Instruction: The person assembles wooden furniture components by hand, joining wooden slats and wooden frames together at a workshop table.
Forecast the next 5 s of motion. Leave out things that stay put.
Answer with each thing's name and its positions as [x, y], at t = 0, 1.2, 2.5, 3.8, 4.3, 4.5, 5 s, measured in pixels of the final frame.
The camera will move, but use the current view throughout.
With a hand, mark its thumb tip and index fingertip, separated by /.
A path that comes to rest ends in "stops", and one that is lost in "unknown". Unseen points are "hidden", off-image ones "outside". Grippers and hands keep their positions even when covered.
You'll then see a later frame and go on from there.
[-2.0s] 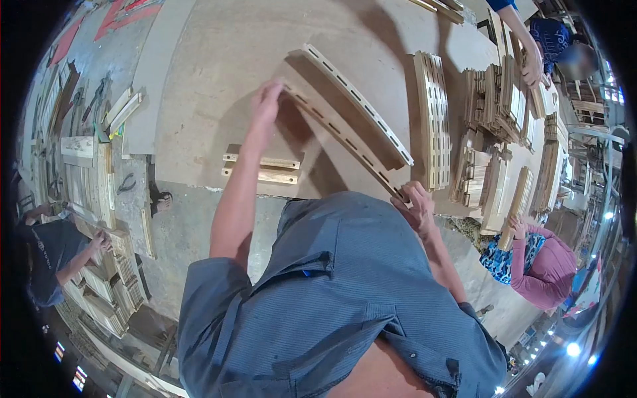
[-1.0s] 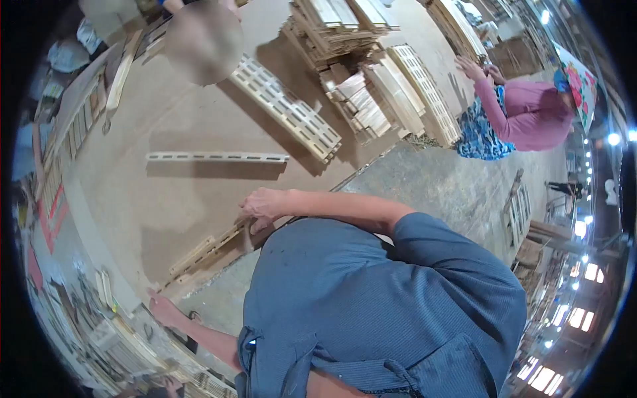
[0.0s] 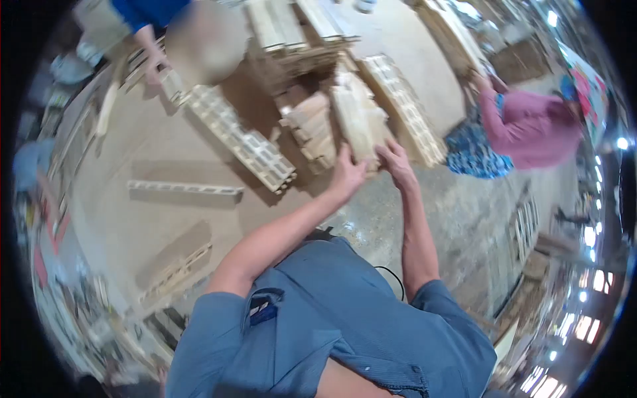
left hand: [371, 156]/[360, 143] [140, 252]/[131, 246] [189, 269]/[185, 264] [189, 269]/[181, 261] [181, 288]/[166, 268] [134, 246]/[129, 246] [150, 272]/[139, 258]
right hand: [377, 146]/[376, 140] [148, 238]/[162, 237] [168, 285]/[164, 282] [162, 284]/[160, 277] [151, 297]/[152, 275] [121, 276]/[126, 245] [108, 242]/[107, 214]

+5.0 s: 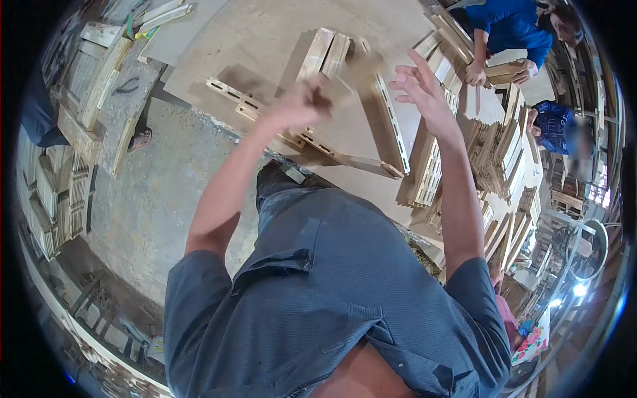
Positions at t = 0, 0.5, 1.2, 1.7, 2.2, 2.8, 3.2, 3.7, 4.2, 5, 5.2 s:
short wooden slat: [350, 78] [365, 131] [350, 145] [329, 138] [343, 150] stops
short wooden slat: hidden hidden hidden hidden [300, 47] [330, 122] [307, 130] [321, 135] stops
short wooden slat: hidden hidden hidden hidden hidden hidden hidden [322, 72] [312, 76] [278, 102] [267, 107]
left hand: [327, 116]/[332, 92] [348, 145]/[347, 140] [339, 149]/[338, 147] [321, 138]/[323, 132] [298, 75]/[284, 63] [316, 134]/[320, 130] [304, 143]/[306, 133] [313, 99]/[307, 97] [299, 102]/[301, 93] [284, 121]/[284, 114] [280, 124]/[283, 116]
right hand: [404, 73]/[407, 56] [383, 129]/[384, 120] [366, 140]/[368, 137] [341, 151]/[339, 147] [343, 43]/[350, 36] [341, 110]/[343, 102] [316, 138]/[303, 121] [329, 47]/[346, 37] [325, 51]/[335, 43] [305, 95]/[304, 85] [284, 107]/[272, 98]

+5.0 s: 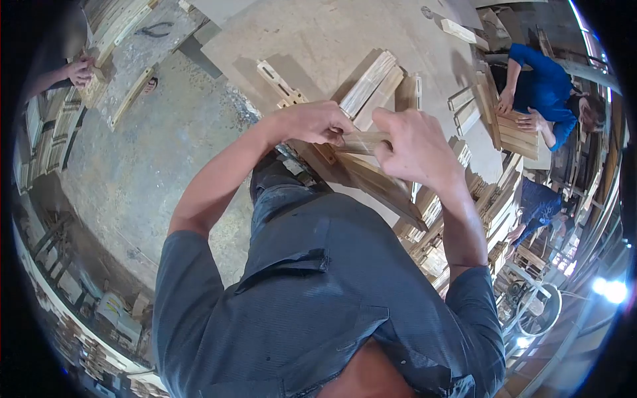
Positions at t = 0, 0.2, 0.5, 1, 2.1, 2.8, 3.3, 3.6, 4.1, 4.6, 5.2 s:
short wooden slat: [362, 142] [348, 143] [347, 142] [348, 136] [353, 147] stops
short wooden slat: hidden hidden hidden hidden [364, 76] [359, 103] [336, 122] [327, 126] [341, 134] stops
short wooden slat: hidden hidden hidden hidden hidden hidden hidden hidden [374, 94] [370, 99] [352, 60]
left hand: [340, 146]/[342, 138] [332, 145]/[338, 139] [322, 144]/[343, 139] [334, 147]/[342, 144] [348, 117]/[349, 86] [331, 118]/[343, 111] [320, 121]/[335, 115] [311, 126]/[330, 121] [304, 108]/[313, 100] [321, 89]/[323, 85] [319, 87]/[308, 80]
right hand: [388, 145]/[390, 134] [366, 149]/[354, 132] [366, 143]/[369, 138] [359, 149]/[355, 136] [390, 61]/[393, 52] [384, 97]/[388, 82] [364, 118]/[366, 110] [339, 124]/[341, 117] [381, 81]/[392, 74] [367, 88]/[386, 70] [360, 39]/[385, 12]

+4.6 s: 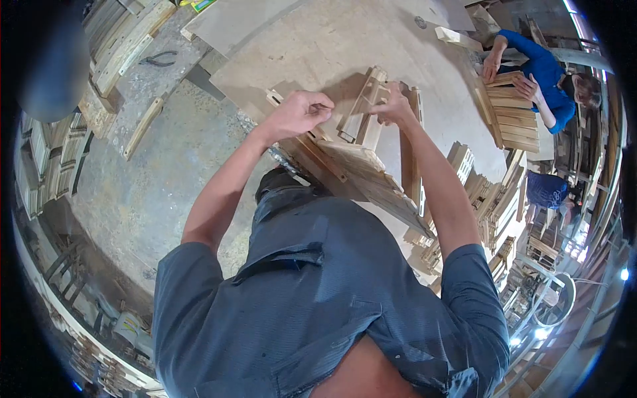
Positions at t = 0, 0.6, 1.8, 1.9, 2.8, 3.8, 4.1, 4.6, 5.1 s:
short wooden slat: [374, 117] [358, 92] [333, 133] stops
short wooden slat: hidden hidden [363, 103] [366, 100] [318, 94] [312, 106] stops
short wooden slat: hidden hidden hidden hidden hidden [359, 95] [365, 93] [309, 48] [290, 66]
left hand: [330, 116]/[331, 111] [329, 116]/[318, 110] [295, 131]/[306, 119] [290, 129]/[301, 118] [307, 112]/[312, 103] [289, 122]/[295, 112] [268, 114]/[273, 102] [303, 81]/[300, 57] [293, 83]/[298, 88]
right hand: [371, 107]/[387, 87] [365, 73]/[385, 42] [390, 80]/[397, 70] [381, 98]/[386, 75] [327, 85]/[335, 76] [341, 46]/[354, 53] [354, 78]/[368, 69] [295, 44]/[306, 40] [278, 54]/[300, 57]

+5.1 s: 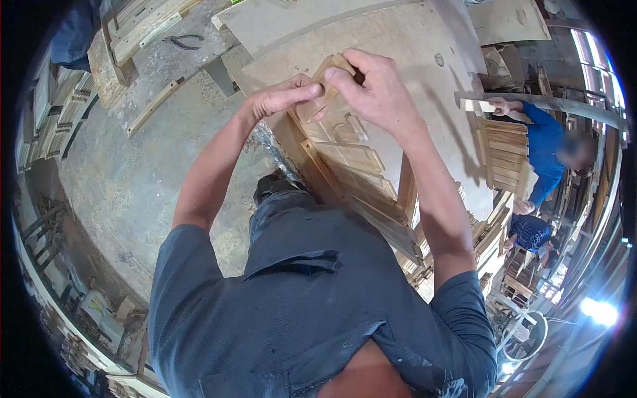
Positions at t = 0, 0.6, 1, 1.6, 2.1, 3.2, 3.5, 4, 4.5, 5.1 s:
long slotted wooden rail: [318, 161] [318, 161] [320, 171] [331, 143] [337, 23] [362, 14] [373, 6] outside stops
long slotted wooden rail: [408, 184] [408, 184] [408, 184] [408, 184] [419, 173] [376, 27] [379, 17] [374, 4] stops
short wooden slat: [388, 235] hidden hidden hidden [417, 36] [431, 47] [426, 44] [427, 37] stops
short wooden slat: [382, 224] hidden hidden hidden [411, 41] [423, 51] [416, 47] [419, 38] stops
short wooden slat: [376, 211] hidden hidden hidden [399, 46] [413, 55] [407, 50] [410, 39] stops
short wooden slat: [369, 197] hidden hidden hidden [386, 52] [403, 60] [396, 54] [400, 41] stops
short wooden slat: [360, 180] hidden hidden hidden [375, 60] [390, 65] [380, 58] [390, 43] stops
short wooden slat: [349, 158] hidden hidden hidden [359, 69] [377, 72] [367, 62] [379, 47] stops
short wooden slat: [340, 131] hidden hidden hidden [349, 78] [361, 79] [348, 67] [366, 50] stops
short wooden slat: [326, 85] [319, 99] [311, 107] [298, 60] [331, 95] [347, 90] [332, 75] [351, 52] stops
long slotted wooden rail: hidden hidden hidden hidden hidden hidden hidden hidden [451, 239] [463, 221]
curved slotted wooden rail: hidden hidden hidden hidden hidden hidden hidden hidden [427, 216] [435, 189]
left hand: [324, 101]/[324, 106] [316, 113]/[317, 115] [306, 132]/[313, 111] [304, 91]/[310, 73] [306, 96]/[319, 65] [342, 61]/[339, 33] [347, 43]/[346, 19] [366, 99]/[370, 62] [378, 152]/[377, 119] [408, 210]/[414, 193]
right hand: [327, 73]/[343, 80] [327, 101]/[341, 107] [377, 201]/[388, 172] [429, 178]/[436, 176] [411, 184]/[433, 171] [396, 193]/[413, 190] [395, 212]/[411, 212] [403, 243]/[419, 250] [394, 256]/[404, 259] [380, 246]/[385, 226]

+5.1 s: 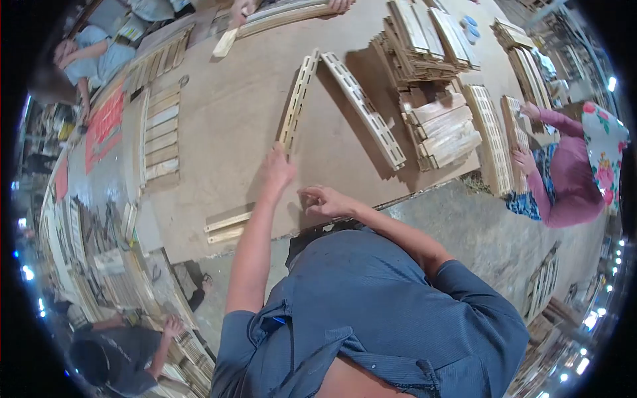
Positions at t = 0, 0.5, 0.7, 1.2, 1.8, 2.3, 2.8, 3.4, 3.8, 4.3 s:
long slotted wooden rail: [295, 103] [243, 153] [233, 158] [224, 226] [234, 229] stops
curved slotted wooden rail: [302, 101] [244, 144] [232, 151] stops
left hand: [291, 160]/[278, 147] [200, 188]/[183, 171] [203, 194]/[180, 191] [186, 245]/[179, 235] [184, 253]/[176, 235] [404, 153]/[394, 136] [430, 144]/[421, 140] [431, 149]/[422, 147] [432, 145]/[425, 137] [440, 166]/[429, 162]
right hand: [309, 214]/[299, 193] [310, 146]/[317, 120] [292, 130]/[293, 106] [284, 214]/[282, 204] [286, 220]/[284, 210] [456, 168]/[453, 166] [448, 160]/[459, 158] [449, 159]/[458, 158] [448, 155]/[457, 154] [454, 165]/[455, 162]

